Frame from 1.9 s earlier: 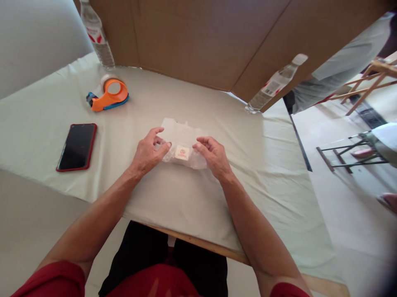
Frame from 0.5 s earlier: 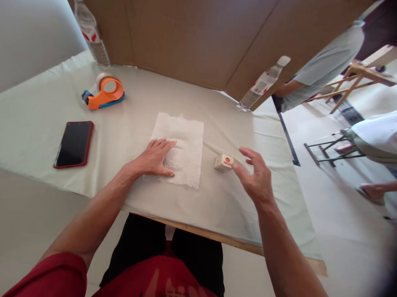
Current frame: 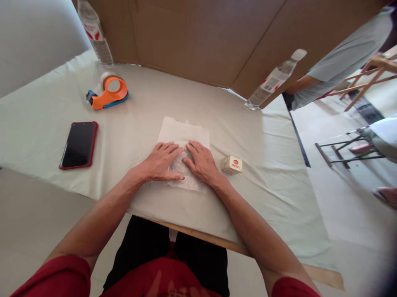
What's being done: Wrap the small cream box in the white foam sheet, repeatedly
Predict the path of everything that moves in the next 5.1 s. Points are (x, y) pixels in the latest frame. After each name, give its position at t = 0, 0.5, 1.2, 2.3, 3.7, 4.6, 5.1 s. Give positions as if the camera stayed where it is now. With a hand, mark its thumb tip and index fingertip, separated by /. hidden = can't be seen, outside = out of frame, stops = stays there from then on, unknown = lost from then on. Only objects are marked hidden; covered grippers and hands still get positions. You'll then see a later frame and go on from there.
small cream box with red logo: (232, 165) (232, 165) (209, 157) (185, 156) (185, 158) (180, 161) (175, 158)
white foam wrapping sheet: (183, 153) (186, 163) (190, 158) (182, 163) (191, 147) (188, 146) (186, 145)
left hand: (183, 176)/(184, 149) (180, 176)/(182, 148) (180, 176)/(182, 144) (181, 169)/(180, 141) (182, 152)/(176, 157) (181, 152)/(177, 153) (170, 153)/(171, 148)
right hand: (184, 158)/(184, 144) (188, 163)/(187, 147) (206, 166)/(207, 147) (189, 166)/(191, 144) (186, 154)/(191, 157) (185, 159)/(181, 161) (180, 162)/(179, 159)

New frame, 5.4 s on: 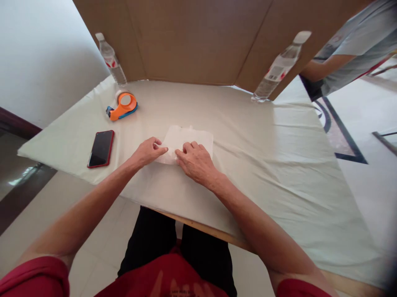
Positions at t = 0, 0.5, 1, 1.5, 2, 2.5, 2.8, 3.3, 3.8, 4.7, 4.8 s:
white foam wrapping sheet: (186, 144) (187, 143) (190, 143) (193, 139) (198, 141) (197, 148) (197, 148) (197, 149) (196, 149) (193, 145) (193, 145)
left hand: (168, 150)/(161, 146) (172, 153)/(163, 152) (176, 155)/(173, 154) (177, 151)/(175, 150) (177, 159)/(186, 155) (181, 157)/(184, 156) (182, 158)/(187, 156) (181, 159)/(191, 152) (181, 160)/(191, 152) (184, 158)/(191, 153) (185, 157)/(191, 153)
right hand: (179, 159)/(179, 157) (178, 159)/(179, 157) (177, 158)/(178, 156) (179, 157)/(178, 149) (184, 157)/(181, 148) (204, 154)/(201, 144) (210, 158)/(216, 153) (207, 158)/(216, 152) (208, 160)/(216, 157) (195, 149)/(201, 157) (194, 148)/(199, 155)

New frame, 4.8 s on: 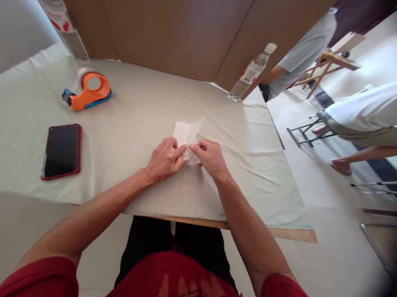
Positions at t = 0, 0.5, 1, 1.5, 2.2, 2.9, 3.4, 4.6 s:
white foam wrapping sheet: (187, 142) (182, 138) (182, 136) (183, 140) (183, 141) (186, 155) stops
left hand: (179, 155)/(185, 150) (179, 156)/(184, 137) (184, 151)/(184, 143) (183, 153)/(186, 148) (183, 152)/(188, 149) (185, 155)/(181, 146) stops
right hand: (190, 145)/(195, 152) (185, 159)/(179, 153) (188, 157)/(178, 156) (195, 135)/(193, 137) (182, 134)/(180, 133) (188, 154)/(183, 152) (185, 156)/(183, 148) (193, 148)/(193, 140)

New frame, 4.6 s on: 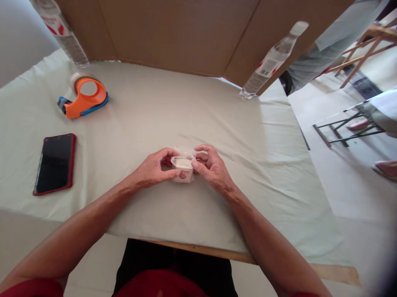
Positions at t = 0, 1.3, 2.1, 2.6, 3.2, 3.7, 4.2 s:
left hand: (182, 174)/(179, 158) (182, 177)/(184, 162) (183, 171)/(180, 151) (182, 172)/(179, 145) (182, 172)/(181, 147) stops
right hand: (192, 161)/(194, 149) (185, 167)/(177, 160) (184, 167)/(183, 156) (184, 166)/(185, 148) (182, 154)/(182, 156) (182, 153)/(183, 158) (182, 156)/(181, 162)

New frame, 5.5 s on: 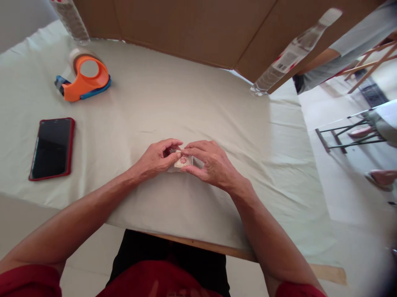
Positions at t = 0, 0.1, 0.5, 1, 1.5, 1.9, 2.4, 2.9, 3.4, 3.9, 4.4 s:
left hand: (182, 154)/(183, 144) (183, 155)/(183, 145) (183, 155)/(183, 144) (174, 150)/(175, 138) (184, 163)/(181, 137) (183, 161)/(181, 135) (180, 153)/(175, 131) (180, 160)/(179, 137) (173, 150)/(174, 133) (183, 160)/(179, 137) (183, 165)/(186, 136)
right hand: (180, 166)/(180, 156) (182, 168)/(181, 151) (183, 169)/(180, 155) (196, 161)/(193, 138) (183, 169)/(181, 139) (179, 170)/(181, 137) (197, 159)/(193, 130) (181, 170)/(183, 140) (189, 153)/(186, 145) (179, 148)/(181, 150) (184, 136)/(182, 140)

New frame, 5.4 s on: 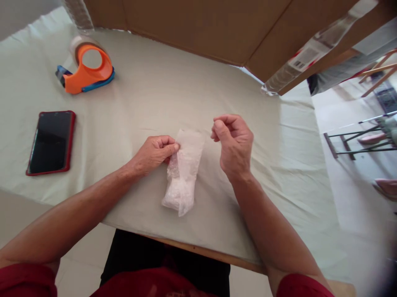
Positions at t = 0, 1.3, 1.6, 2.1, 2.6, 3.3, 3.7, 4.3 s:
small cream box with red logo: (179, 194) (179, 166) (179, 166) (182, 156) (182, 155) (181, 158) (181, 158) (233, 152)
white foam wrapping sheet: (183, 172) (185, 149) (186, 149) (185, 137) (184, 138) (179, 160) stops
left hand: (183, 147)/(177, 153) (180, 153)/(170, 141) (168, 146)/(168, 139) (152, 127)/(150, 116) (151, 121)/(148, 109) (171, 141)/(178, 143) (172, 165)/(187, 135) (181, 184)/(189, 139)
right hand: (217, 117)/(212, 124) (195, 135)/(189, 134) (199, 130)/(197, 135) (210, 130)/(213, 132) (219, 127)/(224, 121) (200, 184)/(192, 185) (197, 172)/(195, 162) (228, 160)/(238, 143)

